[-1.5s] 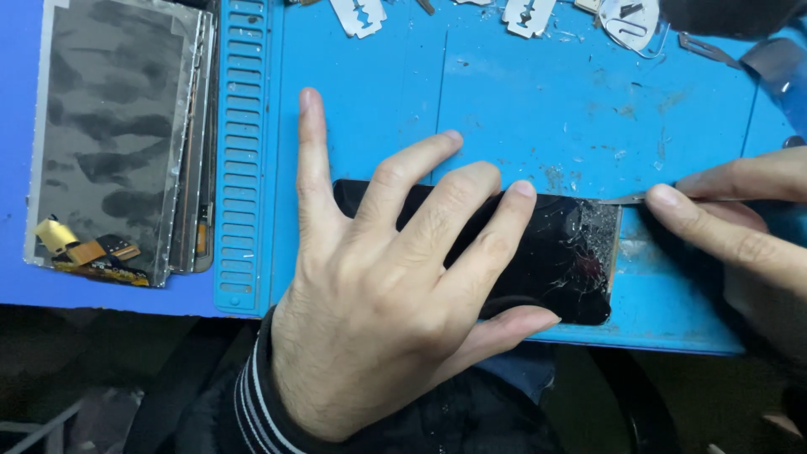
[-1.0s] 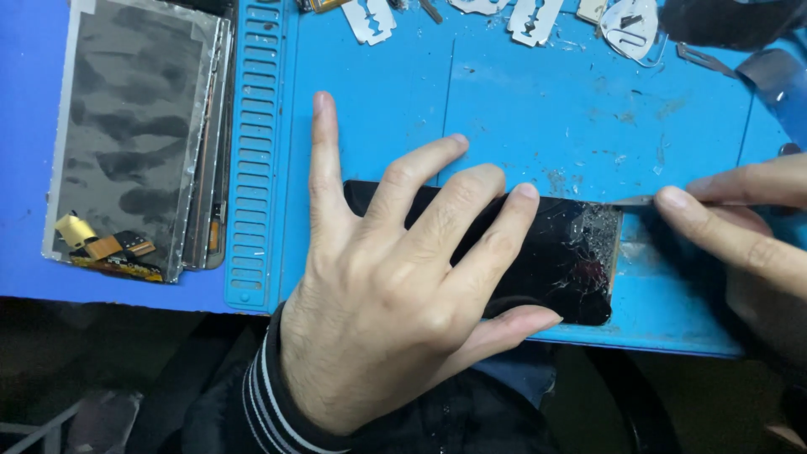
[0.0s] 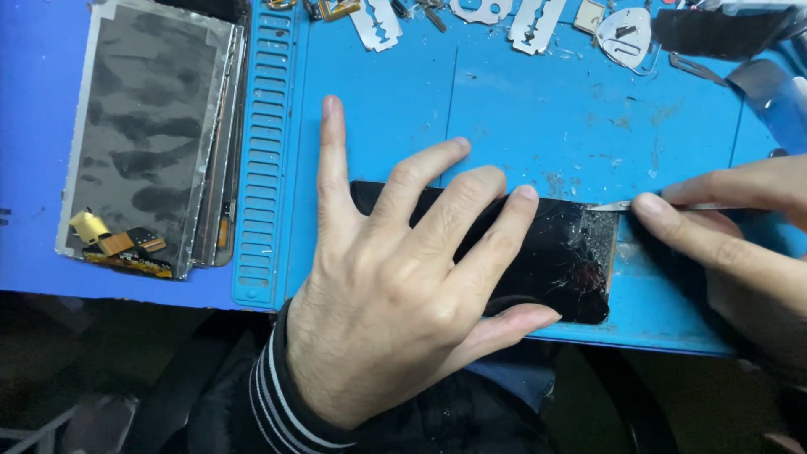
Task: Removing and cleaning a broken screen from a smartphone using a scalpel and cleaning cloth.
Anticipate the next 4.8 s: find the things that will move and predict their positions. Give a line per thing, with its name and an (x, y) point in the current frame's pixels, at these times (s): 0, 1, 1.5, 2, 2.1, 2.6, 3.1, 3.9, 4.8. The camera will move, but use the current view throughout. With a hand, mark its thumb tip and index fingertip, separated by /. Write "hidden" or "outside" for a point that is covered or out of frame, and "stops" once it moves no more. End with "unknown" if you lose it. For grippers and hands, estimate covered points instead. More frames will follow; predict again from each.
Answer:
metal scalpel: (709, 206) (700, 208) (705, 206) (754, 237) (740, 246) (701, 251) (710, 253) (715, 260) (783, 222)
left hand: (558, 318)/(525, 200) (557, 315)/(523, 200) (555, 315)/(523, 199) (553, 318)/(519, 198) (554, 318)/(519, 200) (552, 328)/(520, 202) (555, 322)/(522, 201) (555, 319)/(527, 199) (543, 335)/(553, 195)
right hand: (655, 227)/(647, 224) (667, 234)/(622, 219) (660, 230)/(636, 216) (696, 246)/(672, 202) (687, 258)/(643, 215) (646, 253)/(598, 216) (655, 267)/(599, 217) (666, 271)/(611, 220) (659, 247)/(660, 176)

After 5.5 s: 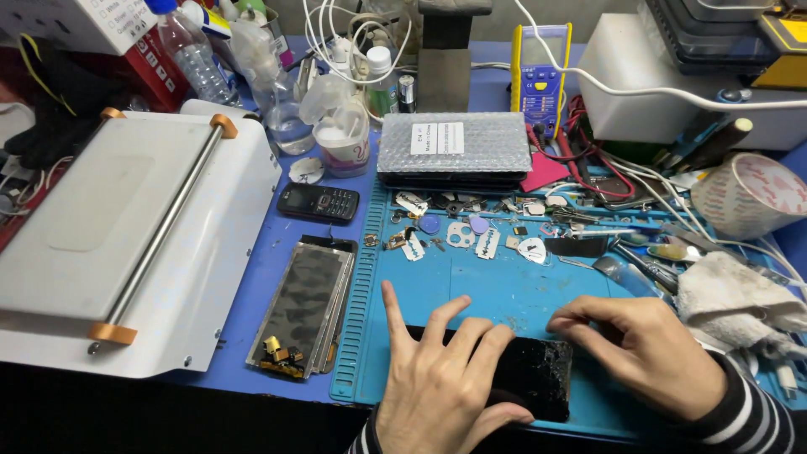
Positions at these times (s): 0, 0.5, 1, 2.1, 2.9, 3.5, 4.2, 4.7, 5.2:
smartphone with cracked black screen: (485, 372) (488, 379) (485, 375) (487, 377) (475, 350) (475, 348) (477, 349) (484, 372) (484, 377)
left hand: (539, 419)/(510, 330) (543, 415)/(517, 338) (542, 415)/(516, 332) (544, 416)/(514, 333) (523, 393)/(503, 315) (520, 387)/(503, 312) (522, 392)/(503, 312) (541, 409)/(509, 333) (539, 415)/(509, 336)
right hand: (572, 333)/(559, 330) (578, 346)/(559, 342) (568, 355)/(553, 346) (567, 375)/(554, 344) (599, 324)/(582, 314) (581, 305)/(563, 300) (552, 326)/(552, 319) (569, 329)/(565, 334) (557, 354)/(550, 348)

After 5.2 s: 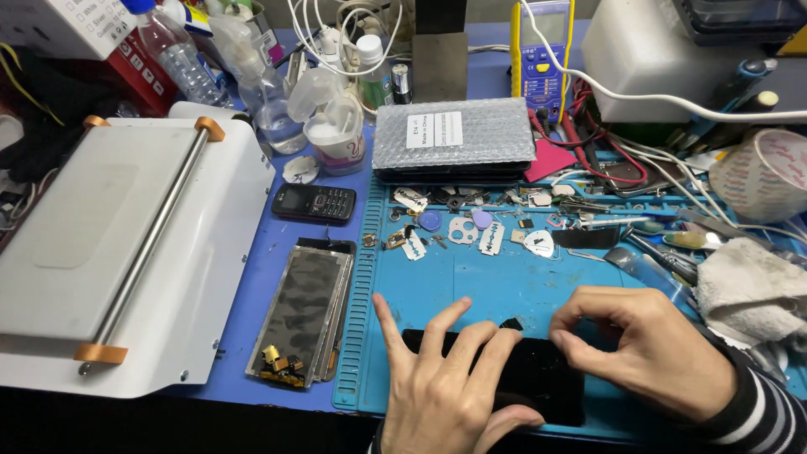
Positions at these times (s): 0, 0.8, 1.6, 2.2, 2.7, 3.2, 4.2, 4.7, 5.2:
smartphone with cracked black screen: (492, 376) (480, 357) (488, 424) (358, 392) (381, 417) (384, 415) (350, 418) (341, 429) (375, 437)
metal scalpel: hidden hidden (651, 408) (685, 338) stops
white cleaning cloth: (754, 290) (754, 290) (754, 290) (754, 290) (739, 279) (789, 360) (786, 384) (509, 278) (563, 269)
left hand: (550, 413)/(516, 331) (528, 392)/(509, 320) (513, 405)/(518, 410) (364, 404)/(358, 393) (391, 420)/(386, 398) (396, 415)/(392, 389) (352, 414)/(343, 395) (344, 426)/(340, 390) (375, 430)/(368, 394)
right hand: (569, 348)/(562, 341) (597, 326)/(595, 322) outside/(571, 430) (670, 352)/(658, 304) (765, 299)/(751, 255) (792, 386)/(798, 324) (801, 426)/(756, 363) (553, 291)/(490, 272) (616, 288)/(543, 255)

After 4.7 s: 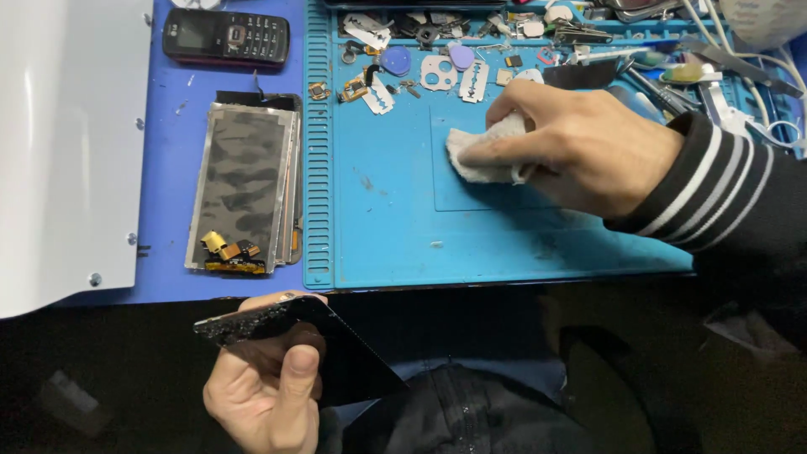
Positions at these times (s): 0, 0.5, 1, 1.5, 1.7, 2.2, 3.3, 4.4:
smartphone with cracked black screen: (309, 348) (351, 351) (390, 351) (395, 343) (371, 345) (390, 341) (416, 307) (453, 298)
white cleaning cloth: (494, 151) (562, 134) (617, 148) (664, 152) hidden hidden (576, 239) (786, 63)
left hand: (312, 346)/(300, 306) (351, 345)/(336, 306) (401, 344)/(381, 305) (412, 341)/(383, 304) (382, 340)/(353, 305) (402, 336)/(373, 292) (431, 309)/(405, 276) (471, 303)/(454, 258)
right hand: (540, 164)/(469, 147) (614, 154)/(536, 119) (675, 163)/(600, 116) (715, 168)/(659, 122) outside (742, 169)/(742, 129) (644, 250)/(584, 229) (774, 105)/outside

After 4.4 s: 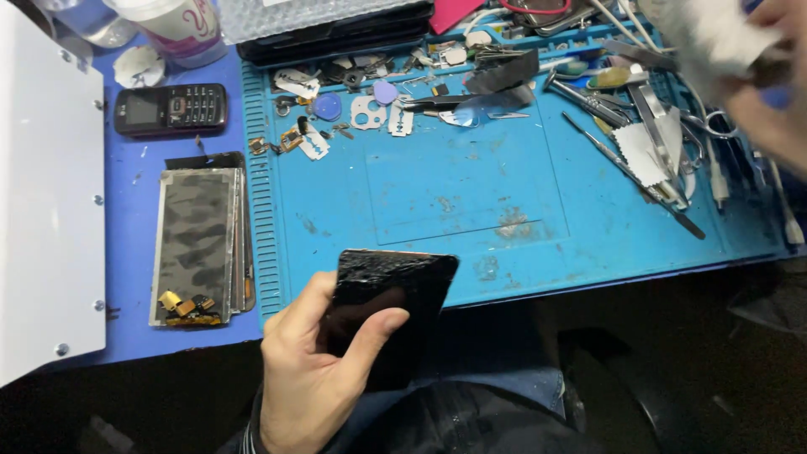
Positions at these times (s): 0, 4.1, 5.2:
smartphone with cracked black screen: (382, 318) (395, 231) (404, 267)
metal scalpel: (630, 173) (738, 193) (572, 205)
white cleaning cloth: (719, 38) (637, 81) (637, 81)
left hand: (401, 320)/(380, 281) (453, 254)/(426, 205) (463, 309)/(432, 235)
right hand: (720, 77)/(750, 18) (731, 187)/(725, 203) (551, 214)/(535, 192)

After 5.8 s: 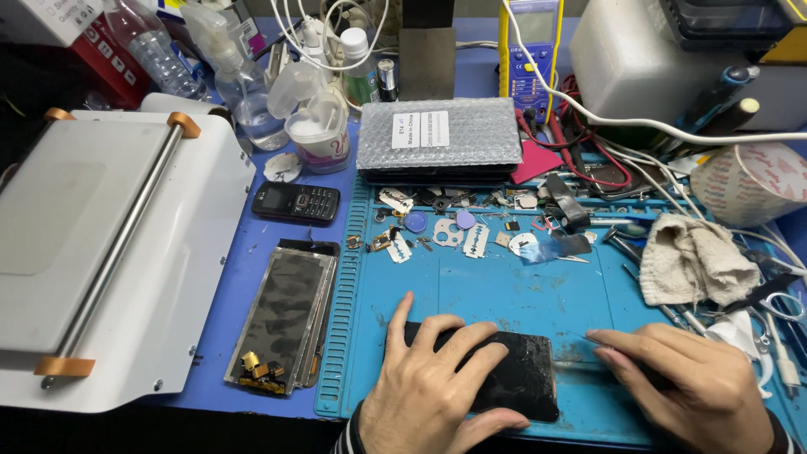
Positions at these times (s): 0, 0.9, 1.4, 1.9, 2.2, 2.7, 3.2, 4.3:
metal scalpel: (643, 359) (629, 348) (628, 352) (610, 374) (622, 382) (633, 391) (630, 391) (626, 382)
left hand: (527, 421)/(504, 350) (525, 421)/(504, 351) (525, 421)/(503, 353) (562, 395)/(537, 341) (570, 373)/(550, 374) (533, 365)/(514, 376) (576, 392)/(561, 386) (532, 419)/(511, 332)
right hand: (609, 363)/(593, 338) (603, 357)/(589, 327) (602, 362)/(589, 328) (594, 379)/(580, 350) (590, 386)/(581, 356) (597, 389)/(596, 362) (595, 394)/(593, 367) (597, 392)/(596, 361)

